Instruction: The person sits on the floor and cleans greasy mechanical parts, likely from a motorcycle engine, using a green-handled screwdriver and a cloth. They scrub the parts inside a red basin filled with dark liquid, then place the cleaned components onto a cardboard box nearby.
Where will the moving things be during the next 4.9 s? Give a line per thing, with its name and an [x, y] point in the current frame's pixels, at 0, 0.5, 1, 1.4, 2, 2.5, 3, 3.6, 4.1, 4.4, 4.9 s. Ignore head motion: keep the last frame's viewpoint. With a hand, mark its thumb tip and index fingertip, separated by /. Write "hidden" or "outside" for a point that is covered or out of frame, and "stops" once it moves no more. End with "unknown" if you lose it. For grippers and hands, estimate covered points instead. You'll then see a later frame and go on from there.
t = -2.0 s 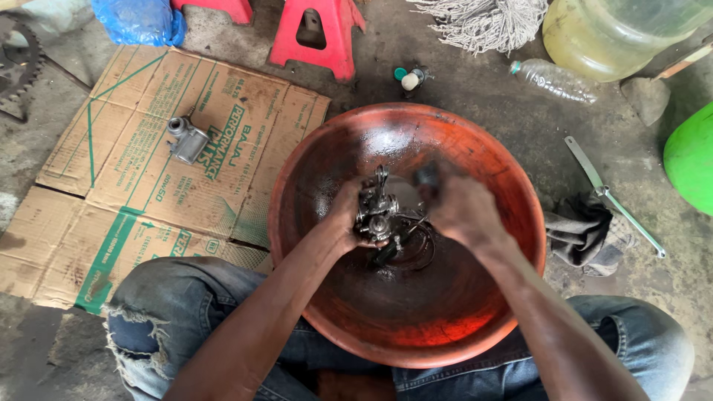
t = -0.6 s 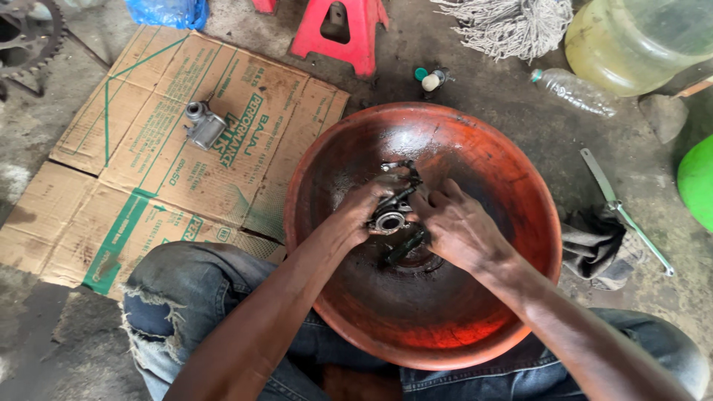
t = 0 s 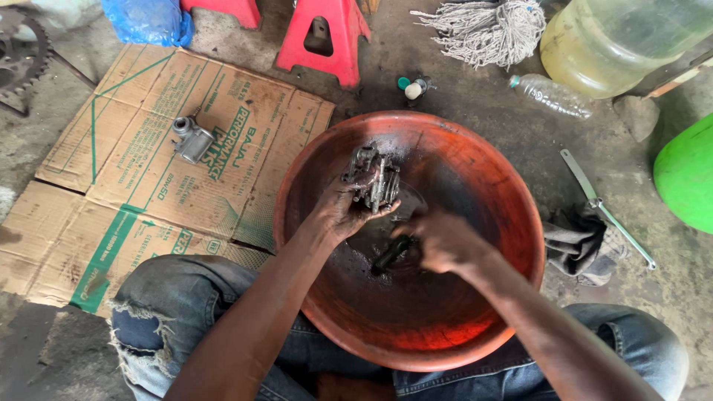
greasy dark metal carburetor: [373, 180] [372, 183] [373, 190] [380, 199] [381, 200] [381, 194] [383, 202] [368, 184] [372, 184] [375, 185] [381, 195]
green-handled screwdriver: [399, 247] [456, 167] [463, 153] [455, 159] [453, 166] [460, 169] [444, 166] [436, 184] [426, 189] [457, 171] [448, 174]
left hand: [372, 171]/[380, 164] [374, 185]/[376, 159] [369, 175]/[385, 160] [379, 205]/[400, 169] [380, 194]/[397, 174] [373, 206]/[394, 168] [377, 206]/[400, 179] [360, 179]/[375, 163] [374, 177]/[381, 169] [371, 174]/[380, 166] [383, 182]/[387, 176]
right hand: [429, 243]/[403, 229] [455, 181]/[450, 163] [448, 164]/[459, 145] [448, 176]/[457, 149] [444, 185]/[450, 159] [434, 180]/[453, 157] [430, 194]/[438, 155] [413, 191]/[421, 178] [421, 189]/[419, 175] [434, 177]/[452, 158] [431, 186]/[436, 167]

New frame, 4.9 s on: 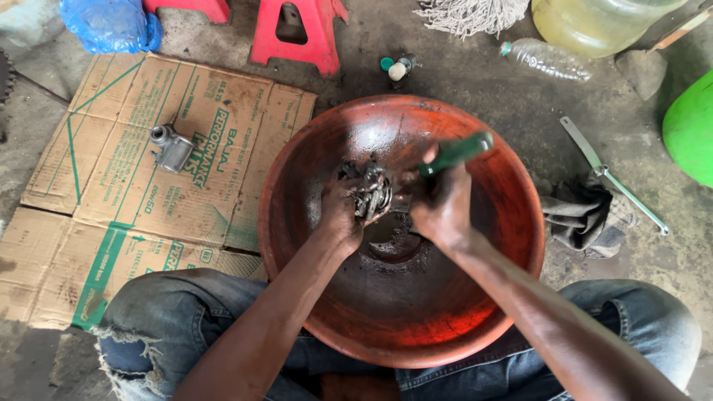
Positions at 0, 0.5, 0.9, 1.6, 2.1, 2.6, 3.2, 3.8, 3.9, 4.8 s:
green-handled screwdriver: [430, 168] [439, 161] [447, 165] [420, 227] [475, 180] [447, 200] [443, 202] [472, 178] [464, 181] [449, 185]
left hand: [368, 177]/[373, 170] [355, 173]/[381, 170] [355, 183]/[380, 168] [356, 203]/[369, 160] [351, 216]/[374, 156] [359, 216]/[372, 169] [349, 207]/[365, 180] [326, 211]/[361, 145] [329, 204]/[371, 147] [322, 197]/[373, 156]
right hand: [417, 179]/[420, 159] [425, 175]/[439, 144] [426, 176]/[443, 155] [402, 219]/[405, 213] [439, 192]/[456, 187] [435, 198]/[428, 204] [425, 192]/[427, 206] [438, 180]/[453, 186] [431, 189]/[453, 186] [418, 193]/[432, 197]

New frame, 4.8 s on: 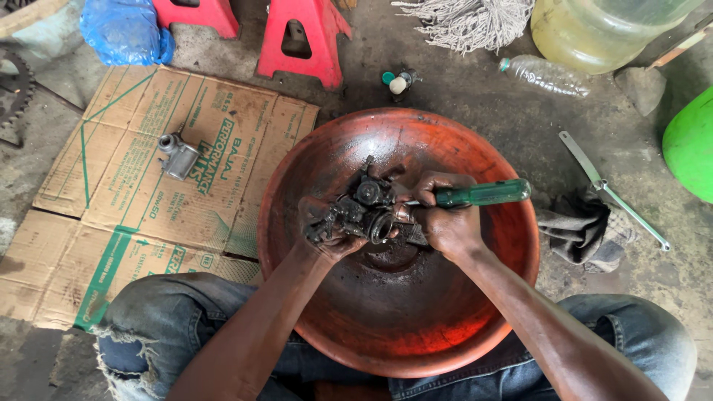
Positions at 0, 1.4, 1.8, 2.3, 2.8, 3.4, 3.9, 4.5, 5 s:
greasy dark metal carburetor: [360, 207] [365, 205] [364, 203] [365, 202] [369, 203] [377, 208] [395, 214] [397, 212] [389, 206]
green-handled screwdriver: [448, 197] [461, 193] [455, 186] [463, 189] [450, 193] [443, 204] [473, 179] [465, 211] [458, 208]
left hand: [322, 207]/[373, 168] [336, 190]/[381, 184] [326, 190]/[377, 175] [342, 190]/[385, 178] [349, 196]/[381, 172] [339, 182]/[386, 177] [408, 241]/[397, 173] [413, 232]/[391, 170] [414, 206]/[390, 172]
right hand: [417, 205]/[430, 209] [416, 195]/[437, 193] [414, 191]/[435, 191] [424, 191]/[433, 187] [423, 195]/[422, 194] [420, 199]/[417, 209] [431, 192]/[450, 185] [421, 200]/[427, 209] [416, 196]/[420, 203]

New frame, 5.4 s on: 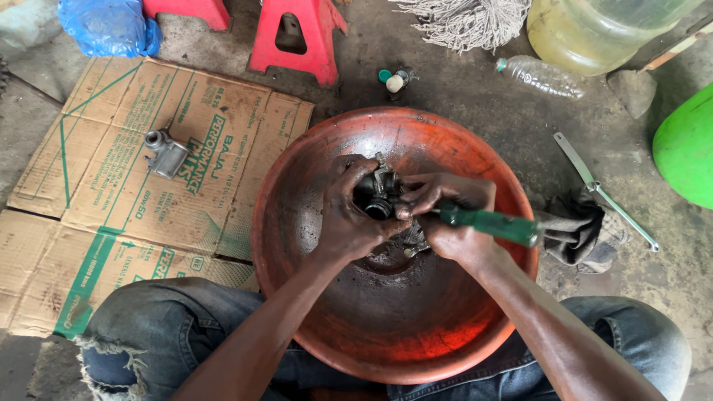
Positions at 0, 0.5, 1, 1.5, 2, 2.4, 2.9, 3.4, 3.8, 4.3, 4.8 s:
greasy dark metal carburetor: [385, 204] [391, 212] [396, 219] [399, 221] [394, 216] [397, 215] [398, 213] [396, 212] [395, 211] [376, 201] [339, 190]
green-handled screwdriver: [455, 216] [464, 213] [475, 176] [471, 175] [474, 156] [462, 167] [458, 180] [457, 178] [443, 183] [411, 243] [364, 237]
left hand: [413, 223]/[385, 167] [402, 233]/[389, 177] [400, 238]/[397, 181] [404, 246]/[400, 188] [397, 238]/[395, 185] [399, 239]/[394, 186] [406, 227]/[401, 183] [398, 223]/[396, 180] [405, 232]/[400, 184] [383, 219]/[373, 178] [330, 200]/[346, 169]
right hand: [412, 201]/[420, 210] [408, 203]/[421, 209] [425, 187]/[440, 181] [419, 185]/[442, 185] [445, 159]/[444, 158] [431, 177]/[437, 169] [423, 179]/[440, 177] [423, 179]/[441, 177] [414, 180]/[431, 181] [410, 236]/[411, 222] [414, 236]/[409, 213]

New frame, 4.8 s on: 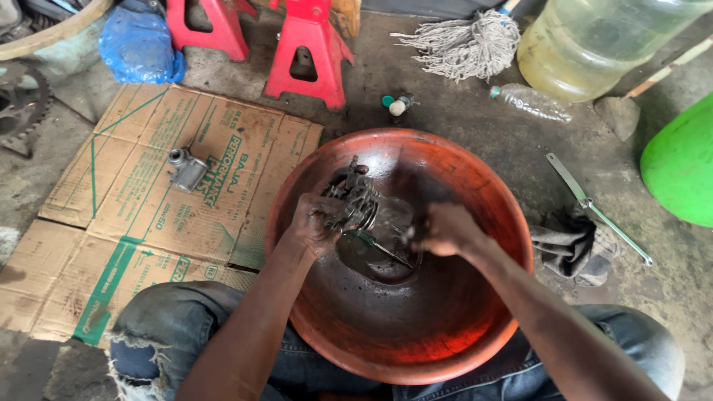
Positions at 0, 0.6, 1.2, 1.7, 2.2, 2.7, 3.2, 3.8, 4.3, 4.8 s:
greasy dark metal carburetor: [350, 198] [350, 205] [386, 229] [383, 232] [378, 227] [388, 231] [385, 229] [377, 226] [389, 216] [393, 193]
small dark scrubbing brush: [412, 234] [395, 212] [414, 216] [410, 223] [426, 207] [419, 218] [429, 215] [410, 201] [430, 203] [437, 197]
left hand: [342, 207]/[356, 180] [357, 216]/[359, 179] [379, 246]/[384, 207] [373, 239]/[373, 202] [370, 231]/[377, 186] [378, 242]/[384, 206] [374, 236]/[366, 190] [365, 219]/[365, 191] [389, 225]/[377, 181] [386, 206]/[377, 156]
right hand: [418, 243]/[412, 222] [400, 218]/[398, 211] [412, 219]/[393, 193] [411, 236]/[390, 202] [426, 219]/[409, 189] [427, 232]/[403, 204] [436, 219]/[413, 197] [398, 215]/[400, 195] [426, 215]/[420, 191] [431, 207]/[425, 188]

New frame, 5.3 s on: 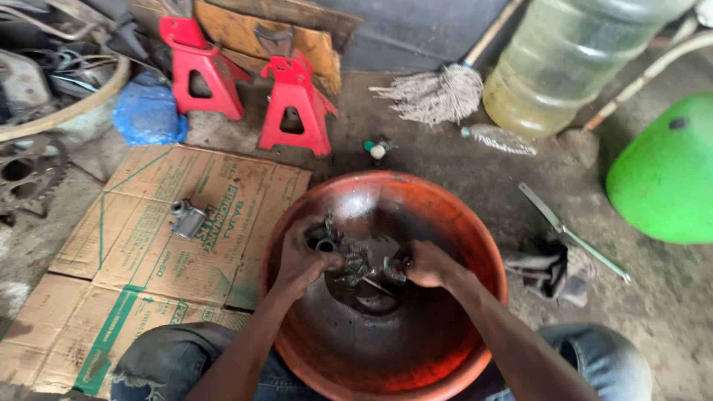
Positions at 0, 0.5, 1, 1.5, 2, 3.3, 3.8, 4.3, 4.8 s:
greasy dark metal carburetor: [341, 247] [309, 221] [333, 231] [340, 229] [350, 212] [367, 245] [364, 229] [285, 170] [220, 203]
left hand: [342, 260]/[324, 220] [310, 223]/[309, 194] [338, 233]/[323, 202] [326, 218]/[339, 198] [310, 219]/[317, 186] [321, 224]/[313, 202] [321, 222]/[315, 210] [329, 231]/[314, 208] [358, 252]/[352, 227]
right hand: [391, 267]/[394, 257] [356, 230]/[364, 238] [348, 183]/[354, 199] [326, 191]/[335, 191] [362, 222]/[363, 188] [366, 231]/[377, 212] [368, 231]/[369, 196] [273, 166]/[286, 148] [348, 142]/[353, 137]

